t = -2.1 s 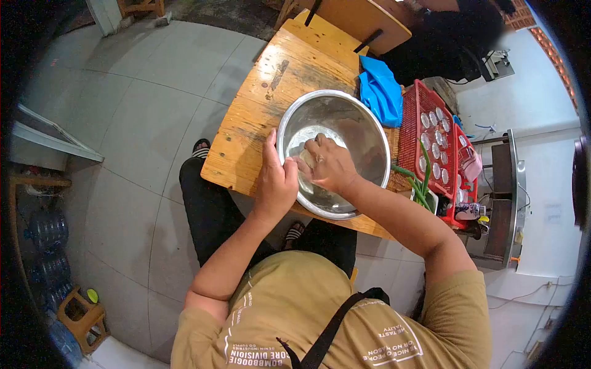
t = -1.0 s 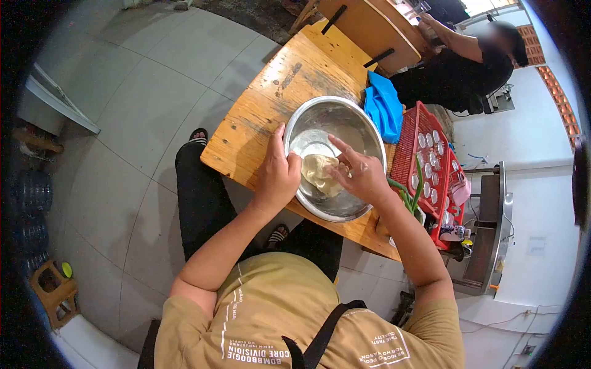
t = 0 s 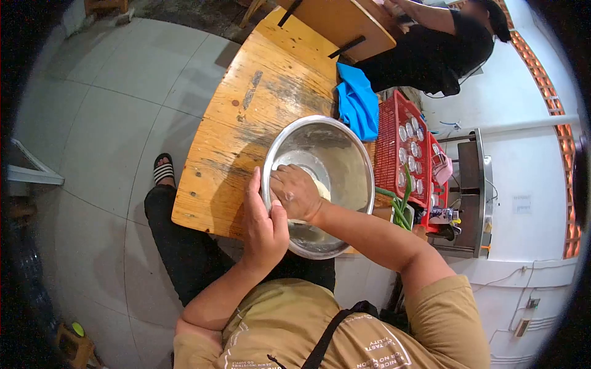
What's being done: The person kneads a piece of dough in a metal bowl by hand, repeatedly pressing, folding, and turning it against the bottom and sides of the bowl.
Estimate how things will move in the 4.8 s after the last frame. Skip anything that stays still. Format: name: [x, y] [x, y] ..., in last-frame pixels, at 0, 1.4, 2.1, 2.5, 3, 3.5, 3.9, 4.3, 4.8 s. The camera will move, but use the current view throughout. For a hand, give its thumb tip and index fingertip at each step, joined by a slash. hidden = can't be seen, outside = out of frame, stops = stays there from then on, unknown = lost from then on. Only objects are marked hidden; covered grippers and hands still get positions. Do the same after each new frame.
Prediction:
stainless steel mixing bowl: [319, 186] [307, 177] [311, 176] [309, 175] [307, 167] [310, 166] [307, 162] [308, 161] [311, 159]
pale lump of dough: [309, 195] [288, 192] [297, 180] [283, 194] [285, 181] [292, 172] [302, 185] [281, 175] [286, 164]
left hand: [276, 201]/[259, 169] [272, 145]/[270, 115] [266, 140]/[272, 114] [268, 139]/[274, 112] [271, 138]/[277, 109] [263, 132]/[266, 105] stops
right hand: [265, 193]/[272, 189] [274, 186]/[297, 167] [308, 151]/[307, 159] [279, 202]/[271, 172] [262, 166]/[265, 150] [299, 161]/[299, 147] [305, 189]/[318, 148] [270, 185]/[289, 153] [277, 128]/[293, 133]

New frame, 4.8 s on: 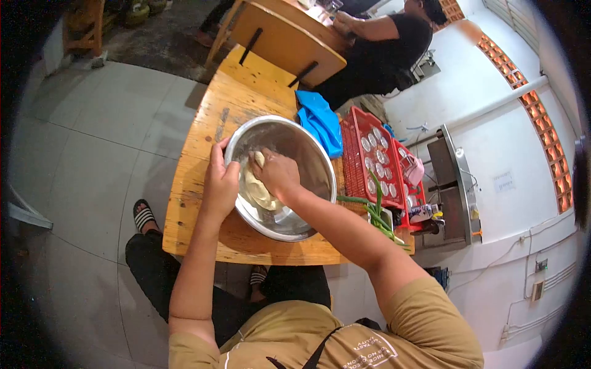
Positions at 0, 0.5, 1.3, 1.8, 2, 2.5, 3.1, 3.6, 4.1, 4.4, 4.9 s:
stainless steel mixing bowl: [280, 178] [282, 187] [278, 185] [290, 197] [301, 219] [314, 247] [314, 246] [312, 237] [309, 231] [296, 219] [297, 218]
pale lump of dough: [260, 187] [268, 213] [265, 221] [260, 214] [276, 224] [298, 255] [282, 258] [270, 245] [269, 226] [276, 233] [251, 223]
left hand: [233, 158]/[231, 137] [233, 161]/[233, 140] [233, 161]/[233, 138] [237, 173]/[239, 147] [248, 201]/[248, 171] [266, 245]/[256, 216] [262, 242]/[252, 216] [262, 241]/[249, 214] [260, 231]/[240, 202] [243, 231]/[221, 203] [254, 243]/[233, 224]
right hand: [247, 156]/[262, 159] [290, 211]/[277, 188] [238, 202]/[239, 197] [243, 183]/[245, 179] [267, 184]/[268, 188] [304, 261]/[306, 248] [286, 265]/[276, 236] [265, 246]/[271, 230] [260, 209]/[263, 199] [290, 229]/[283, 207] [249, 226]/[264, 195]

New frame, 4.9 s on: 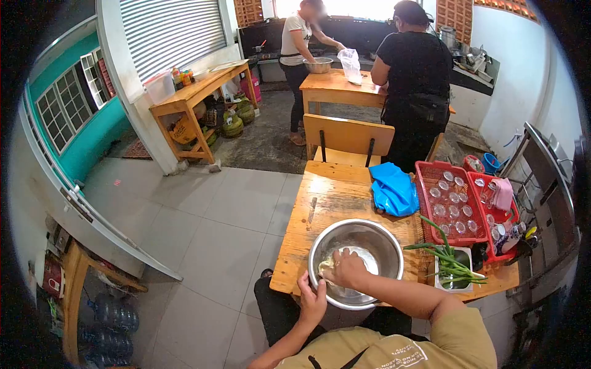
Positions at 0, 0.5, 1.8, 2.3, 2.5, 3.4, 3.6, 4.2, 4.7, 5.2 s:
pale lump of dough: [327, 270] [331, 266] [347, 279] [338, 274] [342, 271] [341, 281] [341, 281] [337, 265] [342, 273] [336, 279]
left hand: [322, 280]/[311, 269] [329, 232]/[324, 227] [308, 253]/[301, 244] [309, 255]/[303, 246] [310, 256]/[303, 246] [308, 253]/[301, 243] stops
right hand: [323, 271]/[338, 252] [327, 268]/[332, 251] [335, 287]/[345, 258] [333, 278]/[334, 259] [331, 266]/[338, 253] [341, 283]/[329, 269] [340, 288]/[332, 272] [321, 250]/[330, 245] [345, 268]/[351, 266] [338, 287]/[326, 270]

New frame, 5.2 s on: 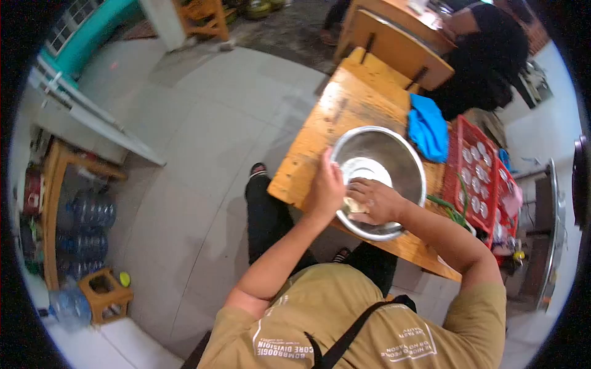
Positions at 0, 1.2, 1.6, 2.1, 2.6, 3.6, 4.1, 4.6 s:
pale lump of dough: [353, 204] [364, 206] [358, 198] [356, 194] [387, 171] [351, 186] [392, 166] [361, 199]
right hand: [352, 215]/[344, 190] [372, 203]/[371, 183] [345, 199]/[363, 175] [346, 166]/[360, 166] [384, 190]/[392, 169] [353, 189]/[358, 175] [389, 165]/[396, 150] [372, 183]/[384, 165]

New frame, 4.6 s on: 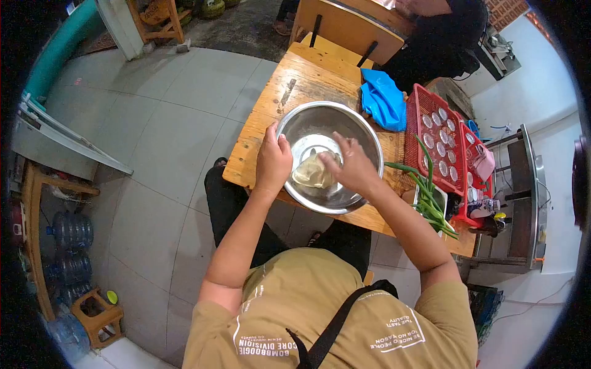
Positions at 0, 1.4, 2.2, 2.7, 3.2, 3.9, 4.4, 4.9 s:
pale lump of dough: [314, 172] [313, 165] [300, 151] [306, 159] [331, 173] [306, 172] [316, 160] [320, 163]
right hand: [322, 154]/[334, 135] [326, 165]/[324, 148] [292, 150]/[301, 140] [299, 163]/[303, 145] [337, 172]/[336, 153] [297, 171]/[309, 155] [302, 139]/[317, 138] [333, 156]/[334, 136]

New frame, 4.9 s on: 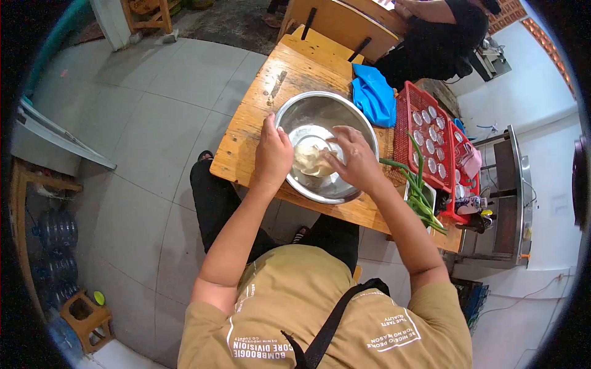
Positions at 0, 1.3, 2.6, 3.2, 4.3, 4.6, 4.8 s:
stainless steel mixing bowl: [326, 148] [324, 143] [338, 150] [327, 134] [331, 147] [332, 148] [335, 155]
pale lump of dough: [313, 158] [301, 160] [307, 169] [321, 164] [319, 167] [322, 174] [369, 125]
left hand: [281, 124]/[272, 111] [283, 128]/[275, 112] [311, 111]/[308, 98] [300, 116]/[299, 95] [288, 117]/[285, 99] [287, 123]/[285, 104] [294, 128]/[293, 107]
right hand: [326, 151]/[328, 130] [293, 123]/[299, 125] [302, 149]/[319, 142] [302, 122]/[313, 125] [299, 167]/[322, 154] [317, 173]/[330, 161] [372, 120]/[385, 110]

